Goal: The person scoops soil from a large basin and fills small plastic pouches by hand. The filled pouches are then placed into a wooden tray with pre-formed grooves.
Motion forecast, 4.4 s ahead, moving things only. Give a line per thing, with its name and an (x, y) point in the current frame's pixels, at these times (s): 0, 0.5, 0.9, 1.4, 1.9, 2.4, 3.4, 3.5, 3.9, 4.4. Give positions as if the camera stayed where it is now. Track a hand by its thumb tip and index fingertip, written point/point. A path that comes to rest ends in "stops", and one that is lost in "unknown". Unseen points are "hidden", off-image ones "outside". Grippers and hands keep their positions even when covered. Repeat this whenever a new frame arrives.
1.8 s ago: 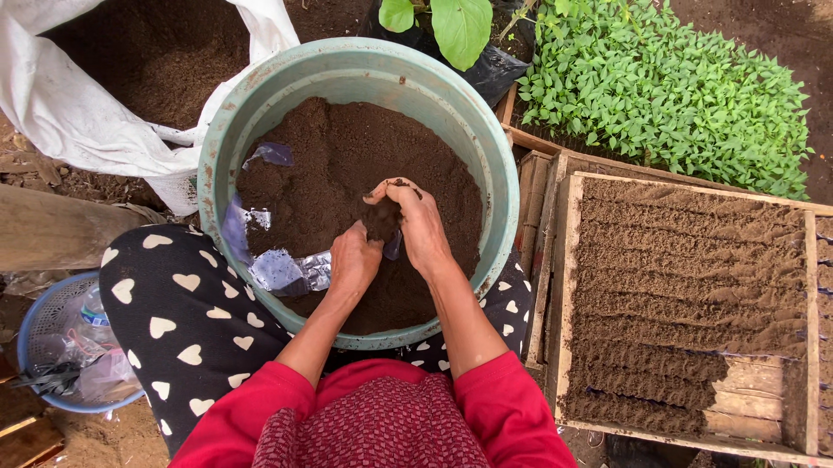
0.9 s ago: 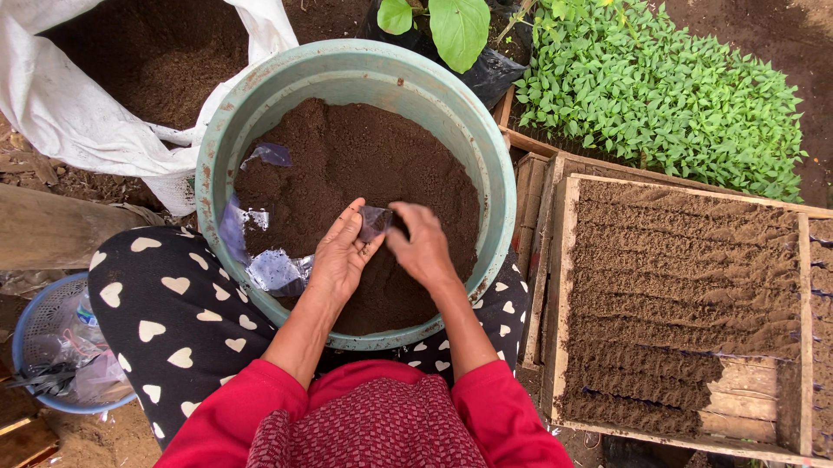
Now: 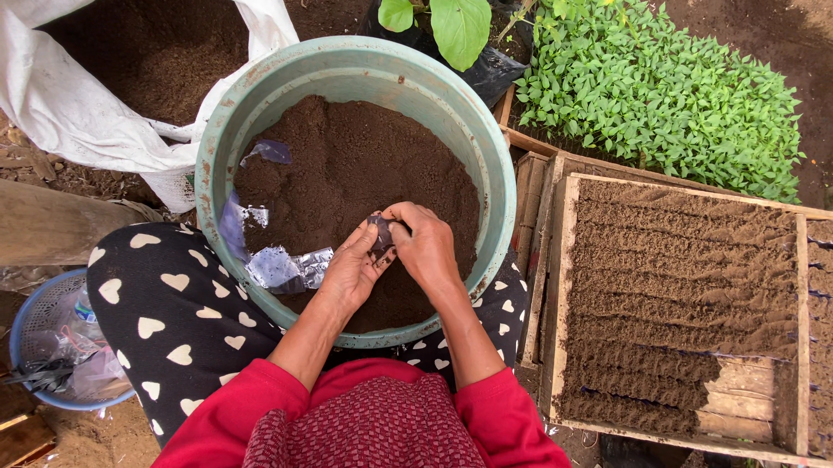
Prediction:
small clear plastic pouch: (380, 234) (416, 243) (603, 313) (717, 420) hidden hidden hidden hidden hidden hidden
small clear plastic pouch: (314, 266) (314, 266) (314, 273) (324, 243) (396, 251) (457, 271) (394, 240) (386, 236) stops
left hand: (373, 228)/(378, 215) (378, 246)/(384, 225) (310, 266)/(303, 252) (311, 238)/(302, 232) (379, 245)/(377, 238) (442, 263)/(433, 262) (386, 234)/(388, 230) (378, 231)/(378, 228) stops
right hand: (392, 226)/(385, 215) (405, 241)/(412, 227) (606, 313)/(609, 298) (716, 429)/(723, 414) (703, 414)/(703, 414) (509, 271)/(498, 253) (431, 223)/(424, 224) (454, 202)/(451, 208) (405, 214)/(421, 217) (409, 159)/(406, 152)

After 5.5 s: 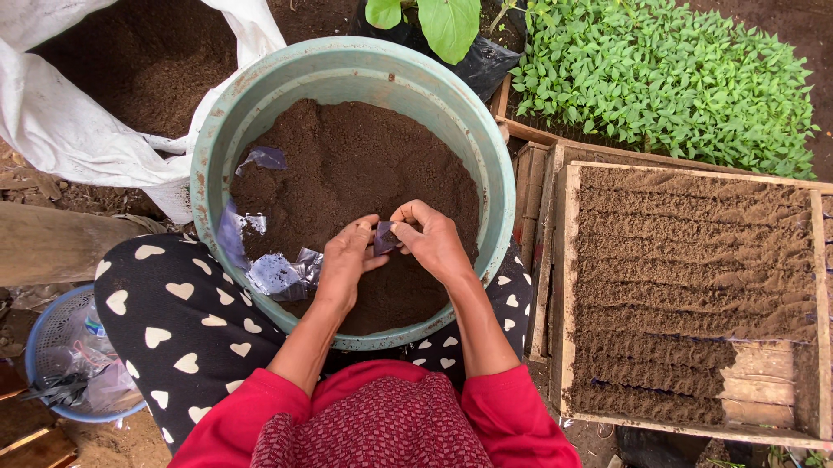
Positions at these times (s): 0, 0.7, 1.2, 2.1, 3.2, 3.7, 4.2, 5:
small clear plastic pouch: (385, 238) (374, 225) (379, 230) (384, 231) (600, 300) (742, 382) hidden hidden
small clear plastic pouch: (310, 266) (310, 266) (310, 266) (310, 266) (313, 277) (299, 247) (404, 255) (421, 232)
left hand: (364, 225)/(377, 217) (358, 218)/(362, 203) (366, 220)/(371, 209) (372, 225)/(375, 215) (311, 265)/(295, 252) (288, 238)/(282, 234) (391, 247)/(393, 241) (406, 243)/(399, 234)
right hand: (396, 226)/(394, 224) (382, 254)/(386, 233) (397, 229)/(389, 210) (413, 230)/(405, 214) (598, 294)/(596, 283) (737, 392)/(732, 377) (709, 336)/(711, 331) (429, 241)/(440, 253)

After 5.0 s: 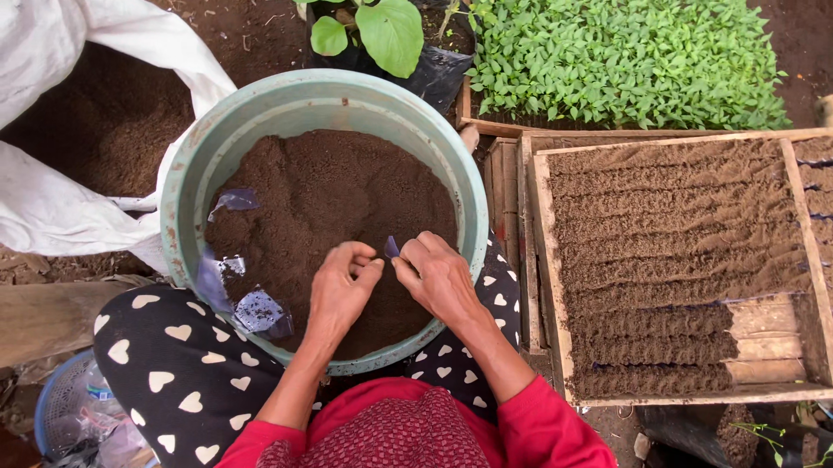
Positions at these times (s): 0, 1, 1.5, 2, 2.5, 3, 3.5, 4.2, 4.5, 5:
small clear plastic pouch: (389, 251) (342, 221) (334, 210) (328, 231) (319, 232) (315, 227) (349, 249) (359, 256) (364, 263) (348, 249)
left hand: (378, 263)/(372, 254) (327, 223)/(338, 224) (320, 217)/(331, 219) (315, 234)/(320, 231) (303, 230)/(305, 230) (300, 223)/(308, 225) (338, 248)/(343, 250) (351, 251)/(359, 247) (359, 254)/(369, 253) (346, 249)/(352, 249)
right hand: (399, 258)/(412, 268) (323, 154)/(321, 143) (379, 182)/(386, 185) (393, 243)/(389, 228) (420, 254)/(427, 243) (422, 248)/(434, 235) (391, 238)/(407, 234) (383, 219)/(381, 215) (374, 218)/(371, 242) (404, 211)/(400, 207)

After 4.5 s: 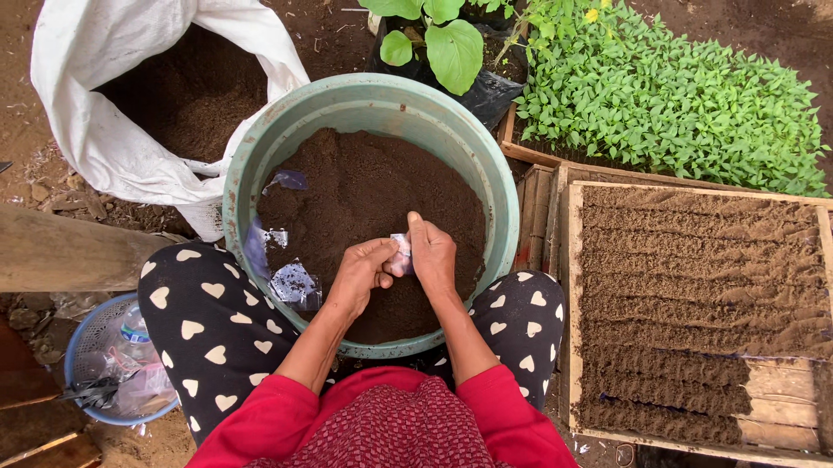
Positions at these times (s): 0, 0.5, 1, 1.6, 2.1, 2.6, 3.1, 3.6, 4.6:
small clear plastic pouch: (400, 255) (387, 240) (388, 246) (394, 250) (393, 253) (382, 246) (382, 244) (370, 241) (448, 243)
left hand: (395, 246)/(404, 248) (384, 240)/(388, 242) (385, 248)/(385, 248) (381, 244)/(384, 257) (376, 250)/(373, 238) (376, 250)/(378, 246) (367, 239)/(372, 229) (357, 237)/(360, 226) (312, 270)/(307, 247)
right hand: (415, 216)/(407, 238) (442, 215)/(438, 211) (420, 222)/(416, 227) (416, 164)/(401, 161) (403, 179)/(389, 189) (392, 233)/(385, 224) (400, 233)/(388, 223) (394, 241)/(386, 228) (443, 246)/(444, 232)

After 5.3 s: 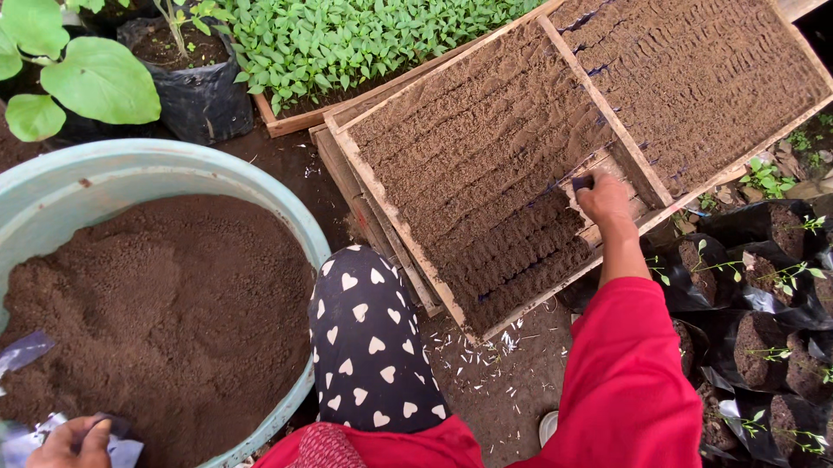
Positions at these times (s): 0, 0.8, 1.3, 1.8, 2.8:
small clear plastic pouch: (98, 436) (91, 420) (103, 410) (94, 414) (99, 406)
left hand: (104, 422)/(100, 421) (90, 420)/(63, 419) (102, 407)/(78, 406) (93, 412)/(66, 411) (94, 404)/(70, 402)
right hand: (583, 196)/(579, 181) (586, 191)/(584, 200) (557, 219)/(554, 228) (567, 180)/(569, 178) (586, 224)/(579, 210)

